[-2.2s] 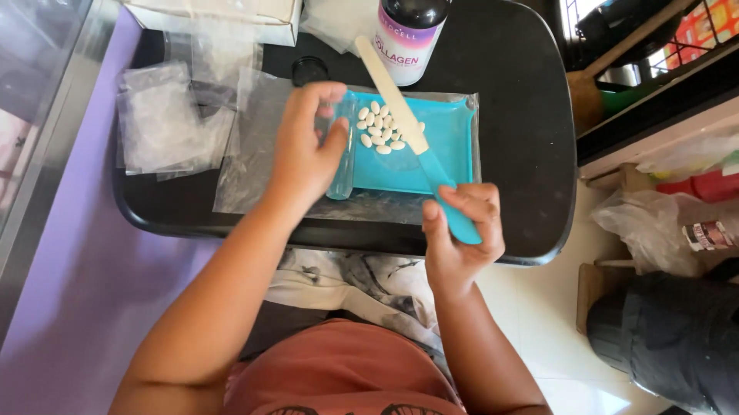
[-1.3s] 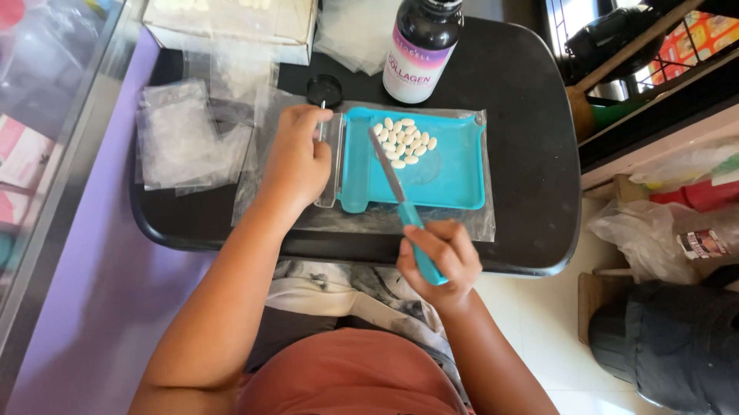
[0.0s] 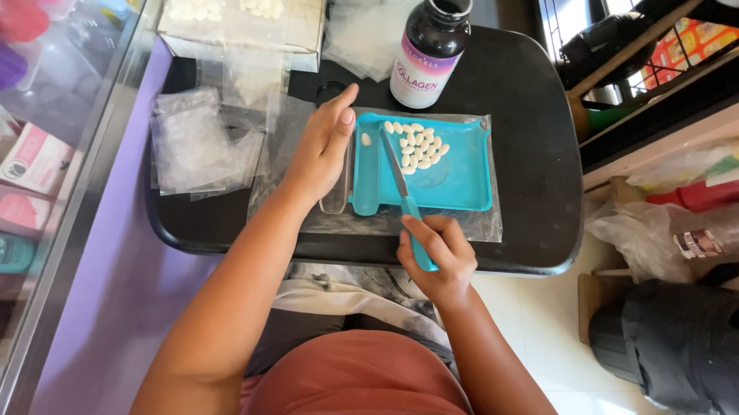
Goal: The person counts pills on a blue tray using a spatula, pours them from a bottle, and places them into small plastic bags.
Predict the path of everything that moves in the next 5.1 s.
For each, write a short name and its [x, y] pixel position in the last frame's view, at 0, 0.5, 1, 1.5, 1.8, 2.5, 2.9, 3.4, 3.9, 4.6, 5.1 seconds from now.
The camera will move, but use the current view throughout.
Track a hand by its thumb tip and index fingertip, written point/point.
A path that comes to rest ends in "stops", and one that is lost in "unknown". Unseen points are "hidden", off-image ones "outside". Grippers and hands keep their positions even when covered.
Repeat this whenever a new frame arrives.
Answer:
metal spatula with blue handle: [406, 199] [416, 193] [408, 195] [418, 200] [408, 194] [423, 199] [411, 192] [397, 196] [432, 208] [420, 200] [403, 199]
left hand: [349, 116]/[353, 88] [350, 116]/[347, 84] [347, 118]/[348, 90] [346, 118]/[347, 93] [345, 118]/[347, 94] [355, 129]/[356, 97] [355, 128]/[355, 96] [357, 130]/[356, 97] [372, 149]/[367, 109] [334, 147]/[345, 96] [341, 152]/[356, 101]
right hand: [408, 230]/[409, 218] [413, 225]/[414, 212] [407, 230]/[405, 217] [413, 230]/[413, 219] [406, 228]/[405, 215] [416, 229]/[418, 218] [405, 227]/[407, 212] [397, 231]/[394, 217] [423, 243]/[426, 229] [415, 235]/[419, 217] [406, 238]/[406, 218]

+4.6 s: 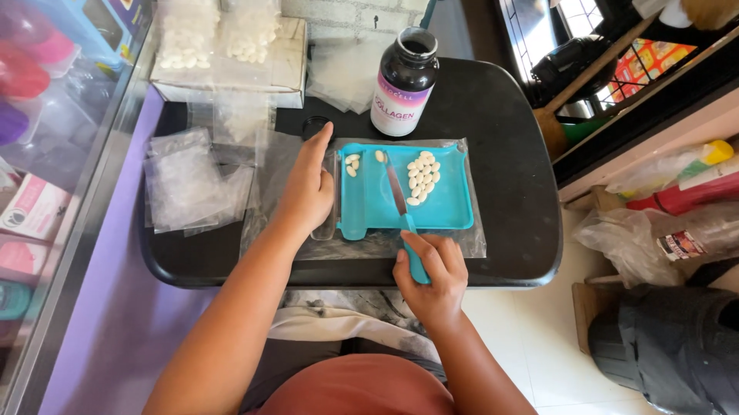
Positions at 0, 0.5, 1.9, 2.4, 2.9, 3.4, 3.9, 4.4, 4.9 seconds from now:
metal spatula with blue handle: [405, 217] [389, 217] [399, 263] [404, 259] [434, 247] [404, 238] [388, 236] [430, 244] [432, 235]
left hand: [323, 172]/[330, 125] [330, 177]/[340, 129] [335, 185]/[358, 135] stops
right hand: [404, 249]/[406, 233] [395, 253]/[393, 234] [402, 300]/[401, 288] [406, 296]/[405, 285] [435, 280]/[436, 270] [407, 272]/[404, 260] [390, 273]/[387, 259] [430, 276]/[429, 265] [434, 270]/[432, 257]

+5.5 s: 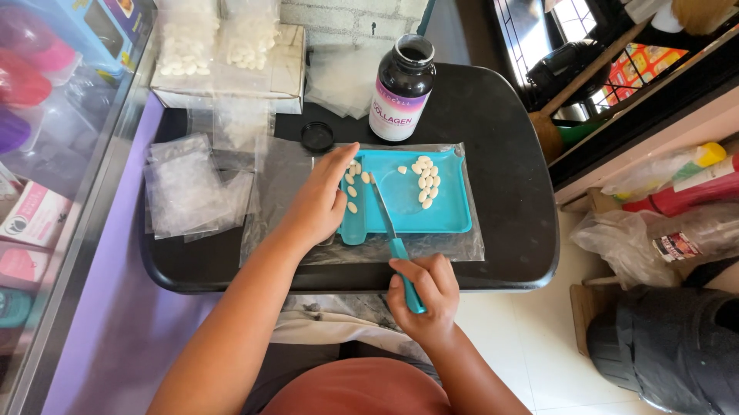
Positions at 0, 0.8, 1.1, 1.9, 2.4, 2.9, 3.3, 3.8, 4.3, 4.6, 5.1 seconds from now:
metal spatula with blue handle: [395, 240] [455, 265] [456, 269] [386, 263] [444, 258] [399, 252] [395, 243] [419, 225] [388, 219] [388, 221] [441, 213]
left hand: [338, 190]/[356, 144] [338, 188]/[355, 144] [338, 188]/[355, 143] [336, 189]/[356, 144] [358, 191]/[363, 145] [342, 187]/[358, 145] [333, 178]/[342, 142] [311, 171]/[309, 143] [321, 177]/[315, 146] [336, 180]/[341, 150] [359, 194]/[360, 164]
right hand: [398, 273]/[395, 261] [458, 297]/[459, 289] [460, 299]/[460, 292] [389, 298]/[390, 286] [443, 288]/[444, 280] [403, 282]/[401, 274] [398, 276]/[393, 267] [417, 256]/[416, 245] [388, 256]/[383, 234] [388, 257]/[384, 236] [426, 245]/[426, 226]

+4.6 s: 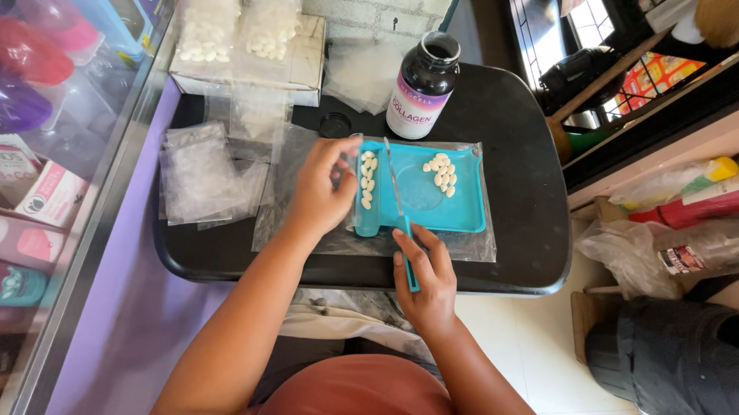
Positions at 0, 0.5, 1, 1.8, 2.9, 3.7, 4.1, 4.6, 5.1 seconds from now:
blue pill counting tray: [419, 188] [419, 188] [423, 185] [421, 169] [383, 100] [389, 78] stops
metal spatula with blue handle: [403, 217] [457, 212] [502, 181] [512, 160] [540, 71] [538, 67] [536, 70] stops
pile of white oval pills: [442, 173] [442, 173] [442, 173] [448, 153] [421, 95] [437, 75] [439, 78] [437, 78] [432, 77]
left hand: [351, 172]/[359, 142] [374, 188]/[377, 157] [377, 187]/[373, 154] [374, 168]/[352, 125] [319, 84]/[303, 53] [320, 61]/[306, 32] [323, 61]/[310, 30] [320, 60]/[309, 31] [320, 65]/[292, 31]
right hand: [400, 253]/[399, 232] [439, 243]/[441, 224] [481, 214]/[480, 198] [494, 199]/[495, 179] [588, 92]/[575, 82] [575, 81]/[568, 74] [573, 84]/[564, 77] [576, 86]/[569, 78] [575, 95]/[567, 82]

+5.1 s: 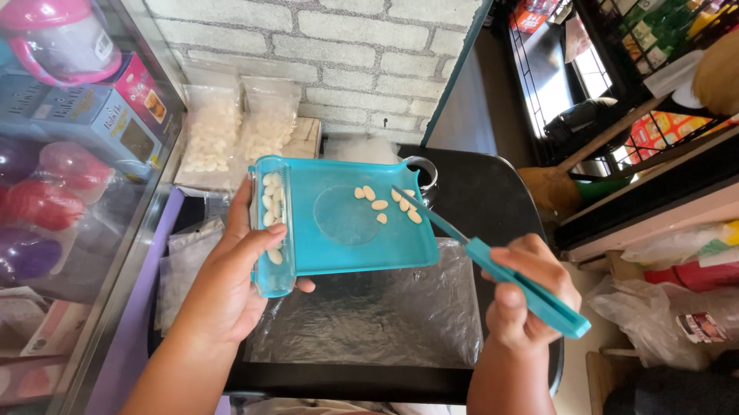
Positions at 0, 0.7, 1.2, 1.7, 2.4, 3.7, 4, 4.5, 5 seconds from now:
metal spatula with blue handle: [473, 247] [464, 226] [473, 267] [458, 229] [435, 246] [458, 229] [470, 278] [445, 233] [461, 256]
right hand: [505, 283]/[505, 251] [479, 250]/[487, 230] [510, 308]/[511, 275] [467, 256]/[478, 237] [454, 285]/[461, 259] [474, 260]/[486, 241] [505, 323]/[511, 288] [452, 265]/[467, 246] [482, 289]/[489, 264]

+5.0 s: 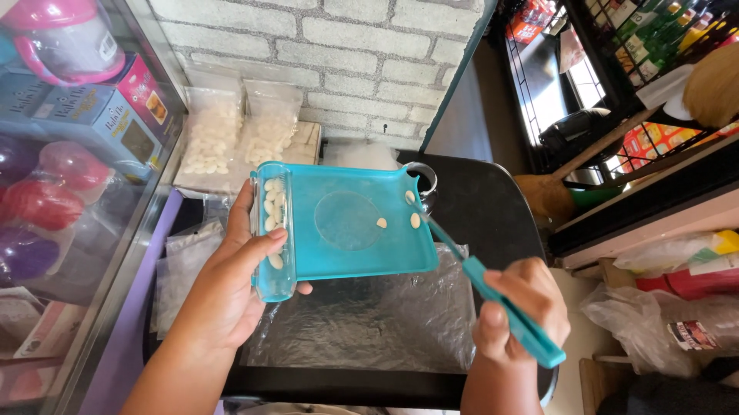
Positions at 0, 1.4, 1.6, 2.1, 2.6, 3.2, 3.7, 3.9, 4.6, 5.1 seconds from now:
blue pill counting tray: [345, 225] [348, 224] [348, 224] [348, 225] [348, 227] [371, 277] [400, 326] [395, 325] [376, 304] [378, 303]
metal spatula with blue handle: [469, 264] [450, 250] [447, 232] [457, 293] [462, 248] [427, 247] [477, 306] [471, 298] [454, 274] [450, 272]
pile of white oval pills: [406, 213] [385, 224] [384, 225] [390, 212] hidden hidden hidden hidden hidden hidden
left hand: [278, 232]/[257, 184] [278, 232]/[262, 182] [280, 232]/[263, 182] [280, 232]/[261, 185] [280, 234]/[262, 185] [312, 297]/[267, 221] [346, 328]/[331, 284] [347, 326]/[324, 287] [334, 311]/[310, 280] [329, 309]/[313, 276]
right hand: [490, 297]/[496, 271] [453, 284]/[467, 262] [448, 258]/[460, 242] [490, 338]/[498, 310] [471, 284]/[486, 258] [431, 302]/[421, 282] [468, 345]/[474, 326] [462, 336]/[472, 315] [444, 311]/[457, 289] [443, 315]/[457, 285]

